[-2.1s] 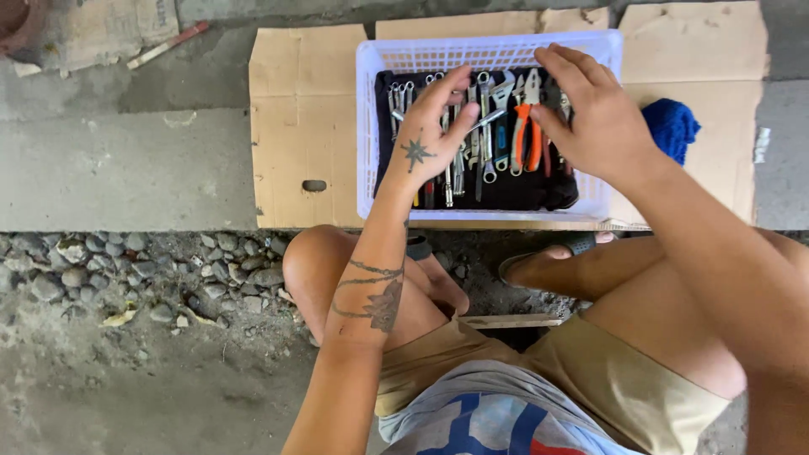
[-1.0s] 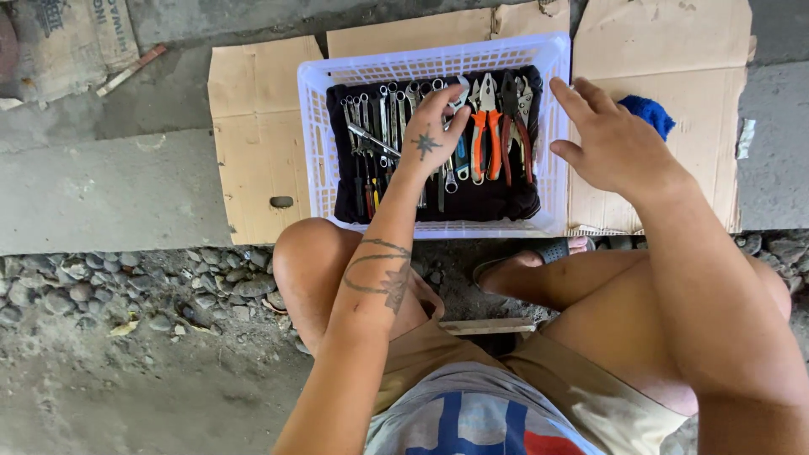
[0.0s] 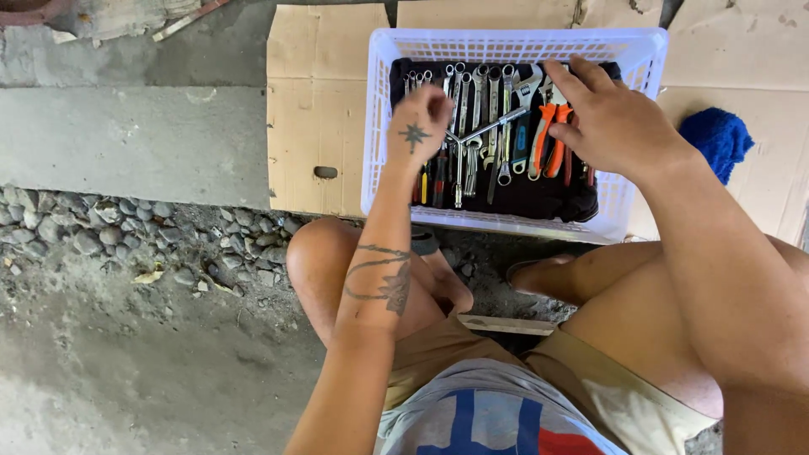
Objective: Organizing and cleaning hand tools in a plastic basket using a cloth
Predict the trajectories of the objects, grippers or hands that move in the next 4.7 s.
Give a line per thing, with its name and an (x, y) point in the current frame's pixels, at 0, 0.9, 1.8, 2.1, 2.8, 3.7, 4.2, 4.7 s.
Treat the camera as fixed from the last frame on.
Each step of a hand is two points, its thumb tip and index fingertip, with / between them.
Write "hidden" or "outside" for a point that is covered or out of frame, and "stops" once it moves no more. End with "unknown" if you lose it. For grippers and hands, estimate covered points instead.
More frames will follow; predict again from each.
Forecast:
silver hex key set: (471, 171) (471, 171) (471, 171) (471, 171) (475, 160) (472, 157) (480, 141) (492, 118)
left hand: (449, 102)/(444, 100) (459, 171)/(455, 166) (474, 166)/(465, 170) (470, 170)/(465, 172) (472, 195)/(479, 203) (478, 188)/(480, 173) (483, 184)/(477, 155) (499, 147)/(487, 127)
right hand: (554, 127)/(551, 60) (564, 132)/(564, 69) (567, 134)/(565, 72) (565, 133)/(562, 73) (569, 139)/(567, 79) (566, 143)/(562, 83) (556, 151)/(554, 93) (531, 119)/(536, 95)

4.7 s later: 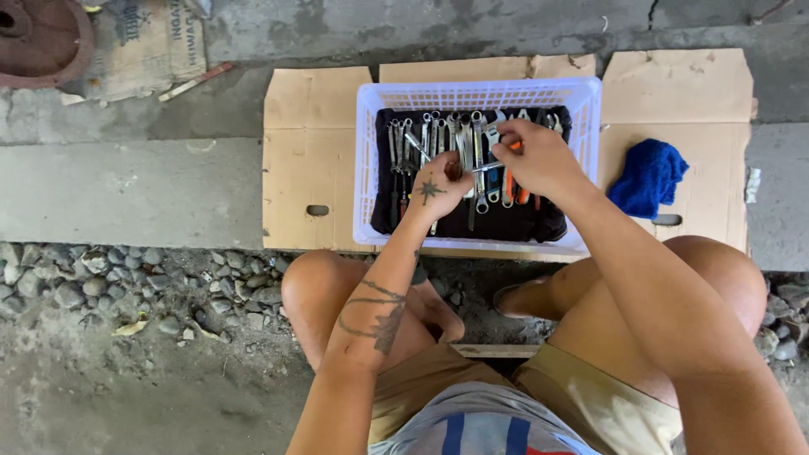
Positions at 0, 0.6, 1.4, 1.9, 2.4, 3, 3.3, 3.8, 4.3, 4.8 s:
silver hex key set: (465, 149) (487, 147) (513, 131) (511, 132) (505, 138) (494, 157) (490, 167) (469, 201) (463, 203) (461, 203)
left hand: (473, 173)/(461, 159) (474, 173)/(474, 151) (437, 205)/(439, 208) (456, 194)/(445, 201) (459, 193)/(447, 201) (450, 148)/(439, 125) (416, 147)/(404, 111) (354, 132)/(346, 109) (358, 128)/(350, 108) (368, 129)/(360, 111)
right hand: (497, 147)/(500, 128) (484, 155)/(491, 154) (507, 136)/(519, 144) (506, 137)/(517, 143) (501, 143)/(510, 149) (491, 164)/(495, 162) (486, 174)/(493, 168) (464, 200)/(477, 191) (459, 204)/(472, 193) (463, 206)/(468, 203)

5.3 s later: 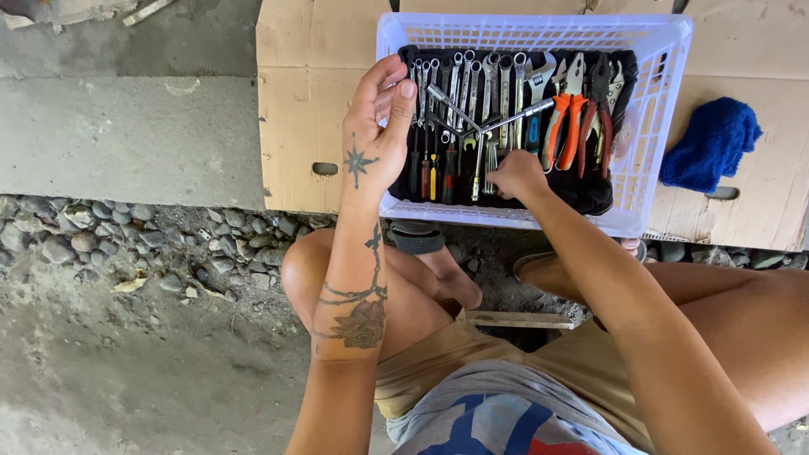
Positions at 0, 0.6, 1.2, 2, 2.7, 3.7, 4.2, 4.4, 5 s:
silver hex key set: (490, 167) (488, 167) (489, 167) (490, 146) (488, 145) (488, 163) stops
left hand: (408, 91)/(396, 61) (409, 93)/(398, 64) (433, 105)/(433, 96) (496, 189)/(495, 167) (494, 183)/(493, 177) (428, 150)/(421, 121) (428, 149)/(418, 115) (430, 150)/(420, 114) (417, 167)/(407, 154)
right hand: (491, 177)/(500, 190) (490, 177)/(494, 180) (508, 178)/(513, 196) (507, 178)/(523, 176) (518, 178)/(531, 177) (486, 151)/(487, 142) (478, 158)/(479, 145) (477, 157)/(477, 145) (503, 182)/(508, 181)

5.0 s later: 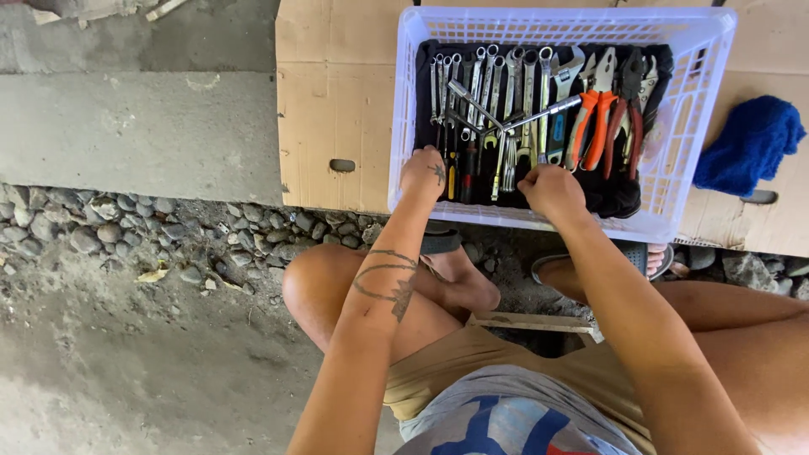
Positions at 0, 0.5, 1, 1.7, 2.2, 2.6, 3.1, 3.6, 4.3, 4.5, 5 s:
left hand: (434, 168)/(424, 154) (437, 162)/(433, 162) (502, 185)/(487, 196) (492, 185)/(483, 198) (522, 151)/(513, 155) (443, 110)/(439, 107) (354, 97)/(354, 87) (372, 100)/(373, 97) (394, 107)/(394, 103) (397, 105)/(398, 101) (389, 103)/(392, 101)
right hand: (523, 186)/(527, 185) (560, 178)/(564, 174) (530, 189)/(543, 194) (522, 189)/(538, 192) (535, 192)/(536, 190) (463, 157)/(465, 152) (431, 140)/(430, 137) (423, 133)/(431, 126) (406, 130)/(414, 100) (399, 128)/(407, 100) (417, 101)/(413, 65)

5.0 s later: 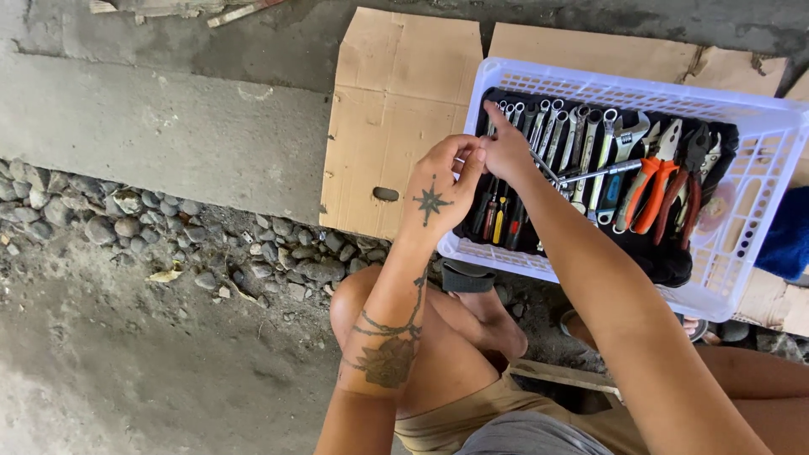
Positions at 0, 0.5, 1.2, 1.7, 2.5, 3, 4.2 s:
left hand: (480, 150)/(480, 147) (488, 152)/(486, 146) (485, 149)/(479, 144) (490, 147)/(484, 143) (587, 176)/(586, 143) (557, 209)/(545, 203) (628, 217)/(607, 215)
right hand: (481, 141)/(481, 104) (507, 129)/(498, 111) (490, 134)/(496, 116) (491, 137)/(494, 117) (664, 190)/(689, 149) (624, 221)/(636, 216) (683, 216)/(694, 202)

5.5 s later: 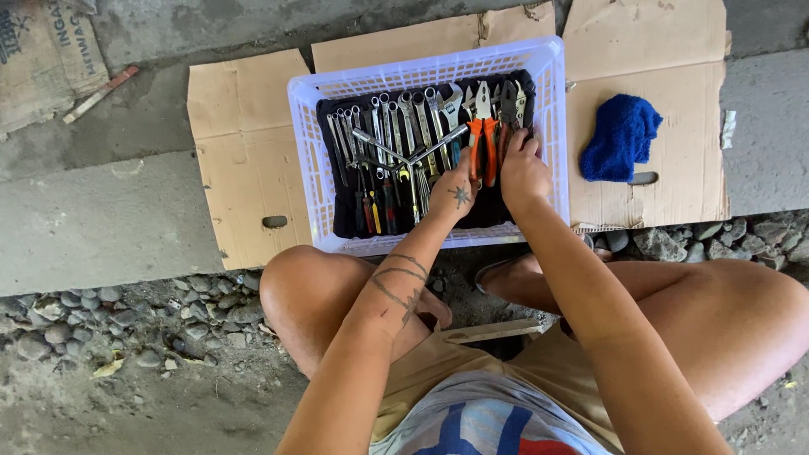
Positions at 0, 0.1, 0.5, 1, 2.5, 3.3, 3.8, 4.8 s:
left hand: (478, 183)/(473, 145) (480, 185)/(472, 146) (482, 183)/(472, 146) (463, 171)/(448, 141) (327, 175)/(311, 157) (321, 171)/(311, 157) (367, 205)/(361, 189) (354, 188)/(344, 167)
right hand: (520, 157)/(527, 130) (520, 157)/(527, 130) (518, 157)/(527, 130) (535, 153)/(535, 128) (423, 209)/(440, 211) (361, 209)/(353, 192) (415, 208)/(425, 199) (415, 210)/(422, 201)

